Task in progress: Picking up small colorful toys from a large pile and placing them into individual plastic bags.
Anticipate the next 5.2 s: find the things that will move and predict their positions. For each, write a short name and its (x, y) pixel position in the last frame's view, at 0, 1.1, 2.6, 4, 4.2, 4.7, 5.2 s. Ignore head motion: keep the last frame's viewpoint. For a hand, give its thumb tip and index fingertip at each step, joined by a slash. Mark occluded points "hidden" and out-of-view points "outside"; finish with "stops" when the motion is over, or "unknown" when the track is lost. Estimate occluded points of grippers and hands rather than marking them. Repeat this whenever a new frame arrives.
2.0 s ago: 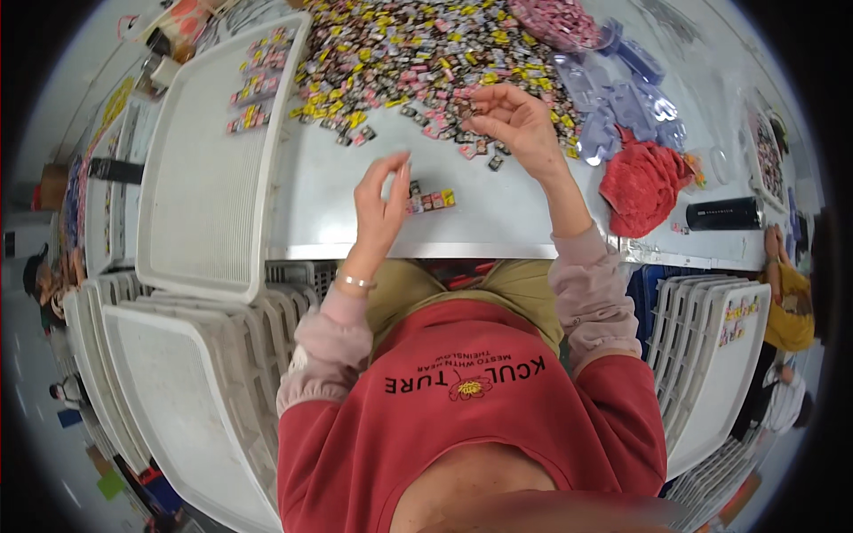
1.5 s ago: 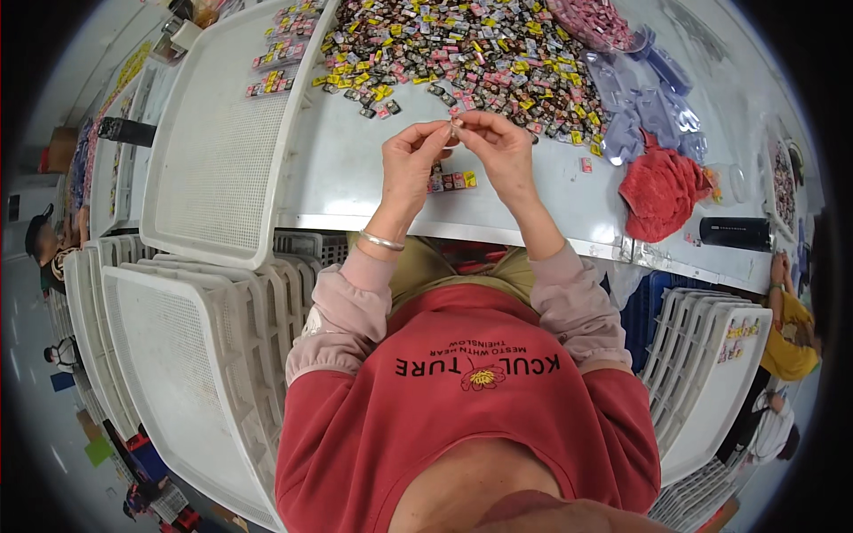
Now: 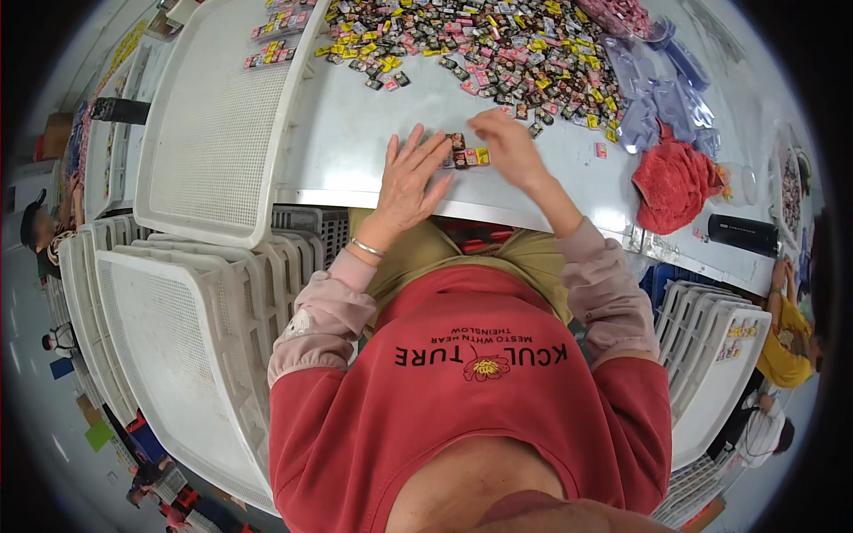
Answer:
clear plastic blister pack of toys: (460, 157) (457, 138) (269, 58) stops
clear plastic blister pack: hidden hidden hidden (529, 75) (459, 140) (450, 130) (450, 130)
small brown toy: (457, 140) (472, 126) hidden hidden hidden hidden hidden
left hand: (447, 178)/(449, 144) (408, 131)/(397, 117) (257, 58)/(245, 62) (490, 98)/(499, 90) (437, 116)/(433, 100) (413, 131)/(402, 105) (432, 152)/(427, 127)
right hand: (487, 136)/(470, 124) (470, 159)/(475, 108) (476, 176)/(472, 156) (560, 104)/(556, 95) (471, 174)/(469, 158) (581, 42)/(577, 36) outside

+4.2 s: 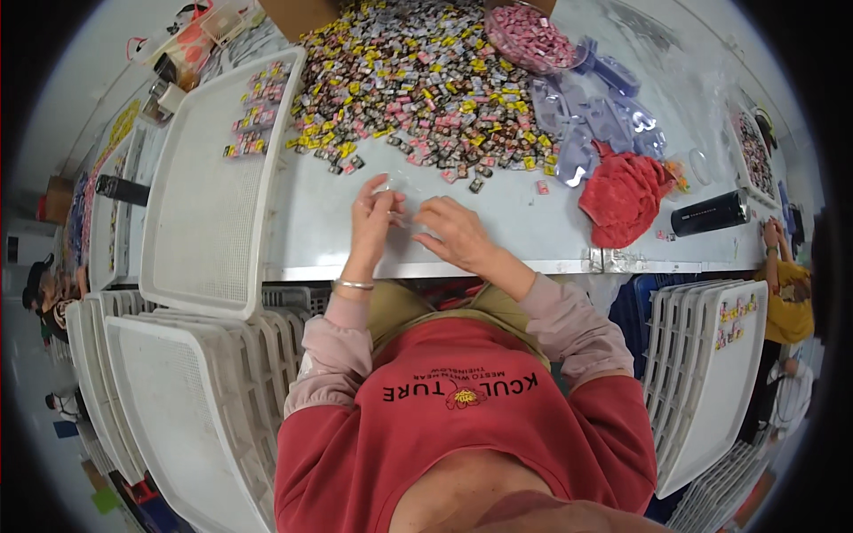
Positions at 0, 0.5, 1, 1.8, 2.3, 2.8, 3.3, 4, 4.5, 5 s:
clear plastic blister pack: (404, 209) (395, 202) (395, 202) (395, 202) (390, 223) (398, 213) (389, 225) (390, 211) (407, 214) (407, 214)
small pink toy: hidden hidden hidden (460, 59) (448, 178) (443, 179) (368, 211) hidden hidden (383, 212)
left hand: (390, 191)/(387, 177) (375, 208)/(362, 186) (392, 223)/(384, 202) (390, 218)/(383, 196) (372, 209)/(374, 190) (370, 220)/(362, 208) (364, 212)/(359, 202) (384, 228)/(385, 210) (393, 228)/(393, 213) (376, 207)/(375, 192)
right hand: (426, 237)/(420, 223) (505, 92)/(502, 88) (510, 47)/(530, 34) (447, 70)/(453, 65) (453, 183)/(453, 177) (452, 178)/(451, 167) (382, 207)/(382, 204) (400, 185)/(390, 182) (361, 148)/(354, 140) (404, 157)/(399, 152)

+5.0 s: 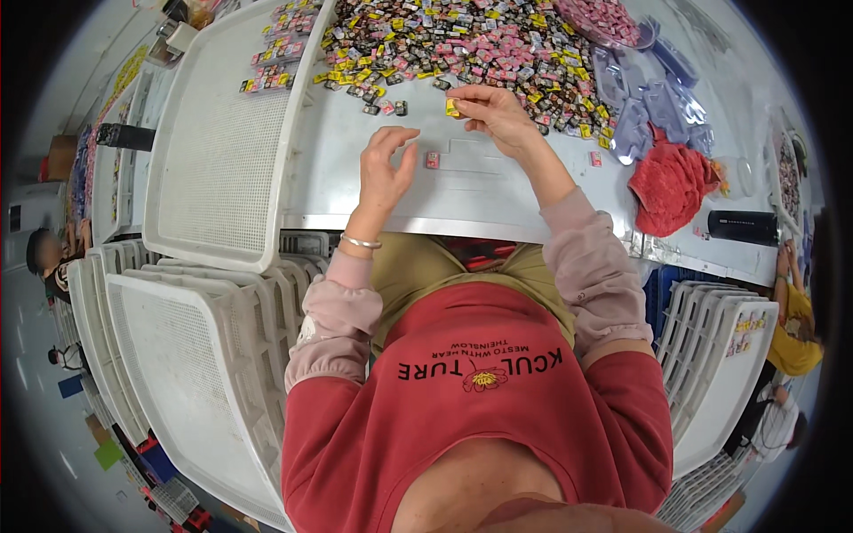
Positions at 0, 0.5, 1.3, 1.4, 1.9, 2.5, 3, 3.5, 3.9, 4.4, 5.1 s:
small yellow toy: (453, 108) (456, 148) (433, 162) (435, 165) stops
small black toy: hidden hidden hidden hidden hidden hidden (484, 121) (464, 142) (449, 166) (458, 160) (447, 166)
left hand: (417, 153)/(417, 137) (423, 161)/(420, 144) (433, 177)/(434, 163) (432, 176)/(433, 164) (556, 424)/(595, 404) (507, 376)/(563, 321) (439, 189)/(439, 160) (438, 187)/(437, 163) stops
right hand: (454, 102)/(448, 97) (456, 144)/(445, 133) (438, 162)/(443, 159) (437, 162)/(442, 160) (508, 118)/(507, 110) (489, 124)/(488, 110) (487, 127)/(490, 114) (467, 149)/(469, 141) (458, 169)/(455, 156) (455, 173)/(455, 154) (457, 159)/(449, 154)

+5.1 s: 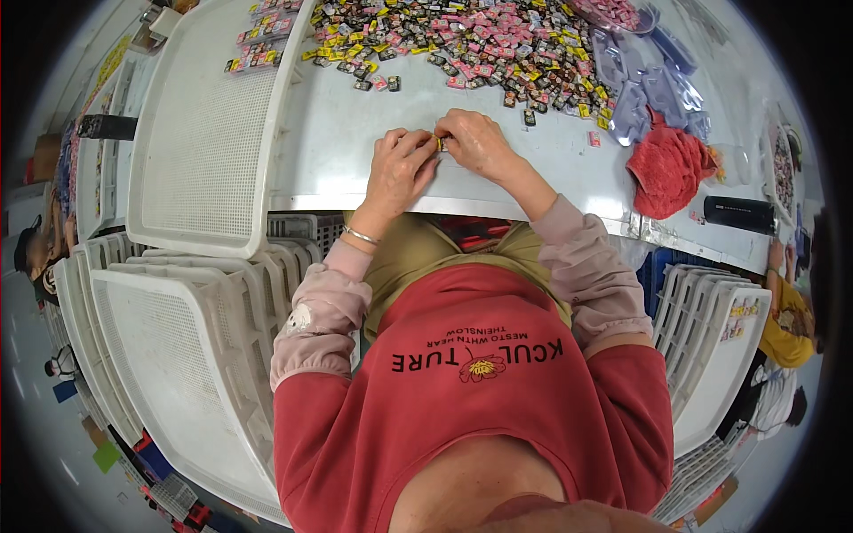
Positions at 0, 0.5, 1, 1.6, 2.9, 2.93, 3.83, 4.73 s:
small brown toy: hidden hidden (540, 105) (483, 130) (456, 146) stops
small pink toy: hidden hidden hidden hidden (588, 128) (577, 123) (454, 133) (475, 141)
left hand: (433, 163)/(437, 143) (444, 162)/(446, 135) (444, 165)/(449, 145) (442, 163)/(448, 141) (399, 142)/(395, 113) (394, 140)/(388, 115) (444, 124)/(450, 124) (440, 155)/(445, 140)
right hand: (453, 136)/(445, 130) (561, 103)/(556, 90) (532, 111)/(535, 104) (481, 134)/(481, 121) (581, 132)/(587, 116) (570, 130)/(574, 112) (463, 128)/(457, 119) (477, 142)/(467, 131)

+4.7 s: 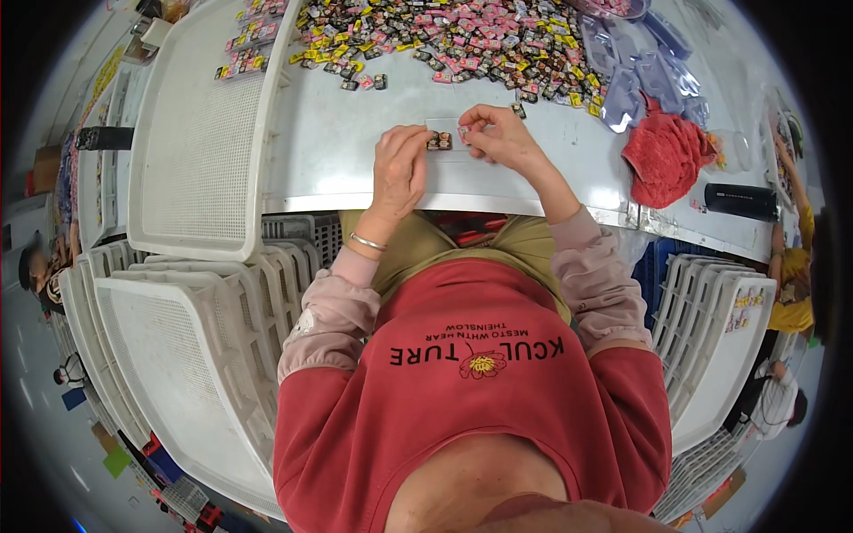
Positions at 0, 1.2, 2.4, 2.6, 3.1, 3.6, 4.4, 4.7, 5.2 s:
small lavender toy: hidden (566, 99) (466, 142) stops
small black toy: hidden hidden (545, 109) (545, 110) (518, 107) (432, 125) (431, 127) (430, 127) (417, 124)
left hand: (429, 151)/(433, 135) (377, 137)/(381, 119) (456, 162)/(459, 143) (444, 155)/(446, 132) (391, 136)/(394, 120) (432, 163)/(429, 144) (426, 163)/(426, 148) (420, 149)/(417, 137) (427, 163)/(431, 149)
right hand: (467, 136)/(457, 125) (565, 104)/(565, 91) (477, 140)/(476, 132) (529, 116)/(537, 106) (516, 114)/(513, 92) (437, 122)/(436, 117) (439, 116)/(432, 112) (445, 116)/(439, 111) (419, 124)/(418, 116)

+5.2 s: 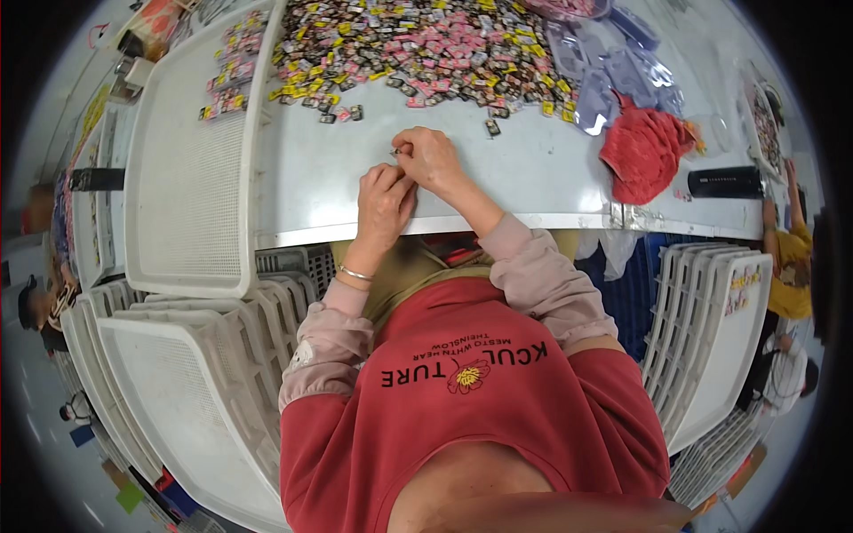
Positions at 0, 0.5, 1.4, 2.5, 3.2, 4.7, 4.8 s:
small pink toy: hidden hidden (418, 130) (399, 131) (399, 131) (405, 154) (405, 154)
left hand: (411, 188)/(413, 175) (414, 193)/(414, 173) (401, 134)/(399, 126) (383, 128)/(389, 121) (386, 127)/(390, 122) (412, 195)/(414, 177) (412, 195)/(414, 176)
right hand: (400, 151)/(398, 143) (369, 109)/(366, 101) (419, 110)/(405, 99) (408, 127)/(402, 122) (408, 131)/(401, 121) (412, 141)/(402, 141) (417, 141)/(406, 140)

